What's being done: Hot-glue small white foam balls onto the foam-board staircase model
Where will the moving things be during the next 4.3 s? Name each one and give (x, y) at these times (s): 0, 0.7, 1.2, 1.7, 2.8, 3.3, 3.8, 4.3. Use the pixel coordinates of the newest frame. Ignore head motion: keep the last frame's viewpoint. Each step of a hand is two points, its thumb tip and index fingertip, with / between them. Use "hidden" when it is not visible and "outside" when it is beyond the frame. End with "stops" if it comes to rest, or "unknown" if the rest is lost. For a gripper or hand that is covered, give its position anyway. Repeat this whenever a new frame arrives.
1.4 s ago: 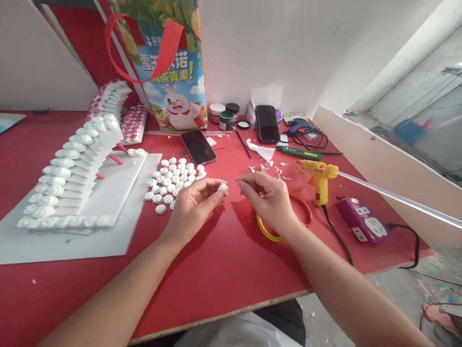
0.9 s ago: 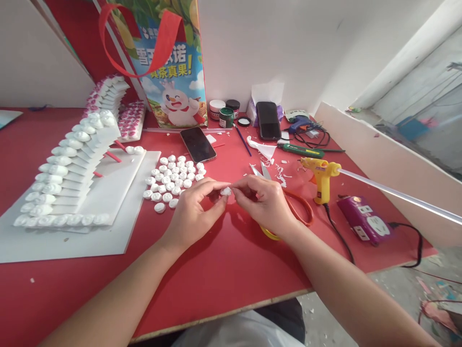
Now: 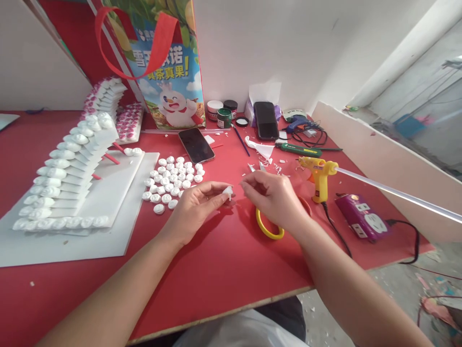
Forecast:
scissors with yellow and red handles: (276, 208) (275, 199) (272, 217) (261, 218) (280, 212) (258, 215) (255, 215) (259, 217)
right hand: (245, 187)/(244, 191) (279, 210)/(280, 195) (251, 241)/(270, 209) (244, 232)/(261, 214) (262, 221)/(273, 203) (235, 249)/(256, 205) (235, 233)/(254, 209) (242, 226)/(258, 212)

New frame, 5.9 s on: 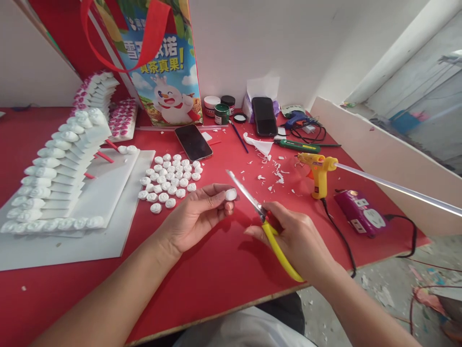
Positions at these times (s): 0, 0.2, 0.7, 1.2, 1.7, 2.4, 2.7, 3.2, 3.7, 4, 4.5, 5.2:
small white foam ball: (231, 195) (230, 194) (227, 193) (237, 200) (236, 205) (234, 200) (234, 202) (234, 201) (207, 177) (208, 177) (214, 181) (233, 203)
scissors with yellow and red handles: (265, 220) (284, 208) (285, 205) (273, 226) (269, 225) (271, 226) (271, 226) (274, 228) (254, 221) (273, 200) (281, 197) (285, 197)
left hand: (230, 195)/(231, 190) (231, 196)/(233, 187) (233, 198)/(232, 185) (239, 204)/(236, 193) (239, 205)/(236, 196) (235, 202)/(233, 195) (235, 201)/(233, 198) (235, 200)/(233, 197) (213, 179)/(212, 171) (211, 177)/(209, 172) (216, 178)/(216, 181) (232, 204)/(235, 205)
right hand: (248, 222)/(262, 217) (262, 209)/(275, 213) (273, 211)/(284, 208) (253, 243)/(265, 214) (254, 238)/(264, 216) (251, 246)/(265, 214) (252, 245)/(264, 214) (259, 233)/(268, 222) (257, 226)/(255, 212) (271, 203)/(275, 200) (282, 200)/(285, 195) (258, 186)/(250, 183)

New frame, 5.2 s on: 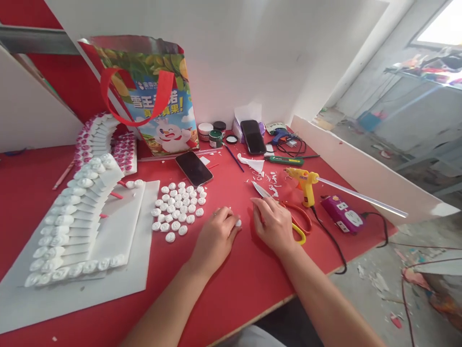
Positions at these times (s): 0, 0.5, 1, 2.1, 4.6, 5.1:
small white foam ball: (238, 223) (239, 221) (238, 220) (238, 222) (227, 194) (227, 194)
right hand: (258, 206)/(251, 204) (254, 224)/(240, 220) (250, 228)/(240, 230) (253, 218)/(254, 224) outside/(222, 312) (227, 248)/(226, 216)

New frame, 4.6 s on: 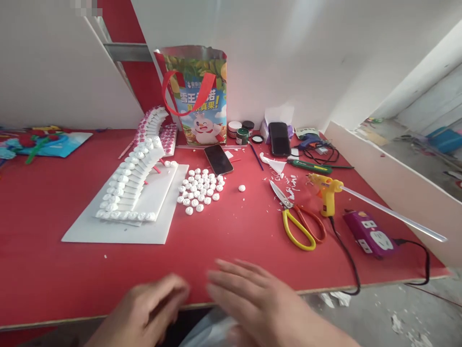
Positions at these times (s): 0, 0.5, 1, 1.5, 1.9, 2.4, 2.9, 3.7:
small white foam ball: (242, 188) (242, 188) (242, 188) (237, 182) (233, 178) stops
white foam-board staircase model: (134, 185) (134, 185) (134, 185) (134, 185) (134, 185) (134, 185) (135, 189) (152, 208)
right hand: (227, 323)/(218, 287) (233, 234)/(238, 207) (264, 196)/(255, 188) (243, 164)/(247, 157) (229, 181)/(232, 178) (193, 212)/(195, 195) (152, 217)/(156, 205) (198, 234)/(199, 236)

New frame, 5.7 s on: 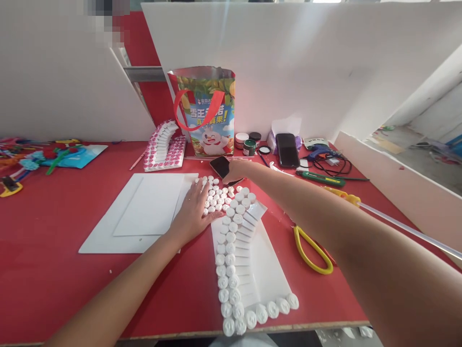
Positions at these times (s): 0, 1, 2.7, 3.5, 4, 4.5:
white foam-board staircase model: (247, 265) (247, 265) (247, 265) (233, 251) (216, 227) (215, 227)
black smartphone with light edge: hidden (177, 183) (162, 200) stops
pile of white foam balls: (219, 197) (220, 199) (232, 180) stops
left hand: (220, 211)/(211, 181) (221, 208)/(216, 188) (239, 190)/(228, 167) (205, 219)/(210, 209) (195, 194)/(203, 190) (206, 202)/(197, 190)

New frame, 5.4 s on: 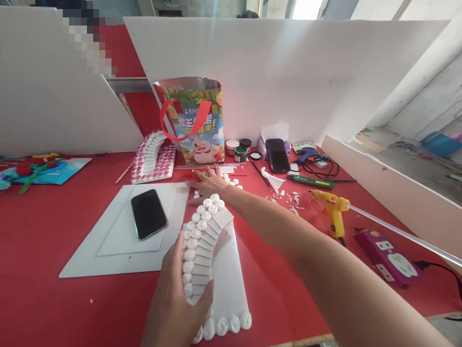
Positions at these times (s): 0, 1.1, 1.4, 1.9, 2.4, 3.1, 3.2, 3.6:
scissors with yellow and red handles: (310, 244) (310, 244) (310, 244) (310, 244) (296, 231) (303, 226) (303, 224) (311, 224)
white foam-board staircase model: (213, 270) (208, 258) (203, 240) (207, 212) (211, 208) (205, 212) stops
pile of white foam balls: (220, 184) (256, 190) (263, 189) (267, 191) (257, 199) stops
left hand: (202, 269)/(179, 231) (205, 259)/(180, 223) (203, 243)/(182, 208) (208, 218)/(188, 188) (233, 216)/(227, 189) (239, 223)/(245, 211) (238, 222)/(244, 211) (236, 220)/(242, 210)
right hand: (189, 203)/(188, 184) (223, 197)/(218, 189) (232, 196)/(228, 189) (234, 198)/(230, 184) (287, 227)/(292, 225) (300, 219)/(301, 227) (300, 218)/(300, 228) (278, 217)/(276, 216)

